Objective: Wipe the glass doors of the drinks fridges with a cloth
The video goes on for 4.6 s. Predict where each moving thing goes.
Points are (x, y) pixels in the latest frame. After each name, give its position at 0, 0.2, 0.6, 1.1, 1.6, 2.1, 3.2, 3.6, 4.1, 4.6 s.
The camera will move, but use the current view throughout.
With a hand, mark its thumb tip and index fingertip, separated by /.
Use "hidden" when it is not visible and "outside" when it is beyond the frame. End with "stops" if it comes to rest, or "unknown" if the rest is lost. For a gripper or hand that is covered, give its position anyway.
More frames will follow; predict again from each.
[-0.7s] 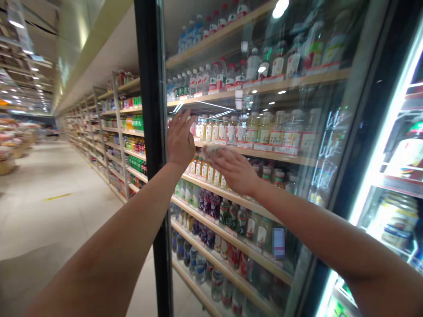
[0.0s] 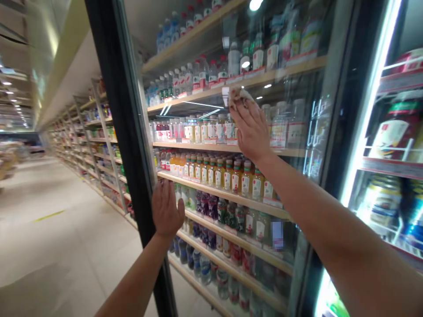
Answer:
crumpled white and brown cloth: (239, 95) (202, 172) (220, 151) (215, 177) (205, 204) (217, 222) (264, 163) (275, 167) (299, 146) (284, 98)
black-framed glass fridge door: (235, 163) (234, 164) (230, 161) (230, 161) (228, 161) (226, 158) (226, 159) (227, 158) (231, 163) (228, 161)
right hand: (238, 128)/(228, 110) (214, 188)/(201, 178) (221, 179)/(210, 166) (221, 200)/(211, 190) (215, 216)/(206, 208) (229, 229)/(218, 224) (254, 191)/(256, 174) (262, 192)/(266, 176) (282, 170)/(286, 152) (271, 127)/(268, 108)

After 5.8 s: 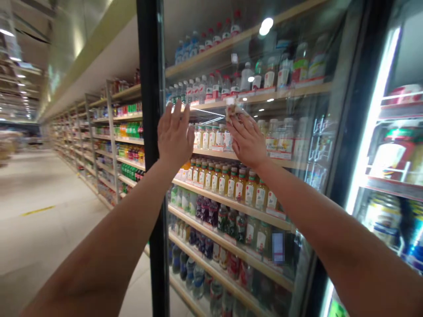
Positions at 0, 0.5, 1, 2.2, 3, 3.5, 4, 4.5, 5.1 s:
crumpled white and brown cloth: (233, 112) (230, 103) (238, 97) (209, 111) (307, 77) (283, 89) (296, 83) (309, 76) (245, 103)
black-framed glass fridge door: (243, 169) (243, 171) (231, 167) (225, 170) (231, 168) (234, 164) (238, 163) (239, 163) (244, 171)
right hand: (233, 140)/(224, 124) (234, 128)/(224, 109) (235, 121)/(232, 101) (224, 127)/(210, 111) (286, 92)/(288, 75) (281, 98)/(281, 82) (288, 103)/(289, 86) (291, 92)/(295, 76) (254, 118)/(248, 102)

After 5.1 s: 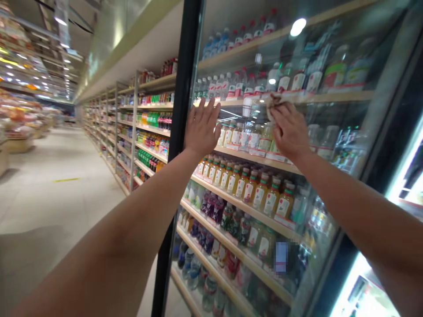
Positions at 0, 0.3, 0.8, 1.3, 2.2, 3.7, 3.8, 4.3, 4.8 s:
crumpled white and brown cloth: (274, 103) (283, 78) (241, 93) (238, 74) (309, 101) (262, 133) (275, 110) (269, 106) (319, 65)
black-framed glass fridge door: (263, 172) (263, 169) (262, 168) (256, 165) (264, 164) (257, 164) stops
right hand: (282, 120)/(277, 103) (276, 105)/(276, 86) (248, 109)/(246, 91) (240, 98)/(233, 82) (300, 129)/(294, 110) (276, 147)/(261, 135) (283, 132)/(271, 120) (274, 126)/(266, 112) (290, 88)/(301, 71)

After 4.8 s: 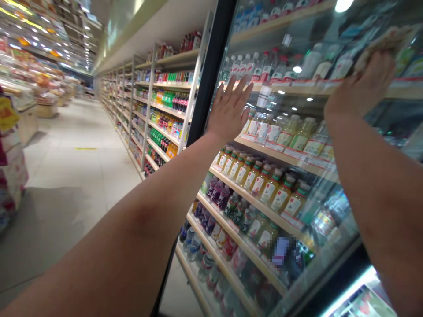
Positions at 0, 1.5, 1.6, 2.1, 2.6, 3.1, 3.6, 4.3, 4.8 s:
crumpled white and brown cloth: (387, 44) (315, 102) (283, 115) (354, 108) (288, 134) (275, 108) (265, 126) (268, 136) (259, 155)
black-framed glass fridge door: (281, 157) (275, 156) (275, 155) (277, 153) (275, 150) (267, 149) (273, 150) (275, 162) (275, 163)
left hand: (247, 110)/(255, 84) (263, 102)/(270, 76) (263, 104)/(272, 77) (263, 105)/(271, 76) (268, 107)/(277, 76) (261, 131)/(286, 107) (262, 129)/(276, 116) (273, 155)/(273, 130) (260, 171)/(268, 153)
right hand: (338, 73)/(357, 52) (297, 135)/(297, 114) (287, 142)/(277, 124) (330, 134)/(336, 113) (287, 159)/(282, 140) (268, 128)/(272, 111) (296, 164)/(291, 148) (297, 168)/(295, 149) (298, 170)/(296, 149)

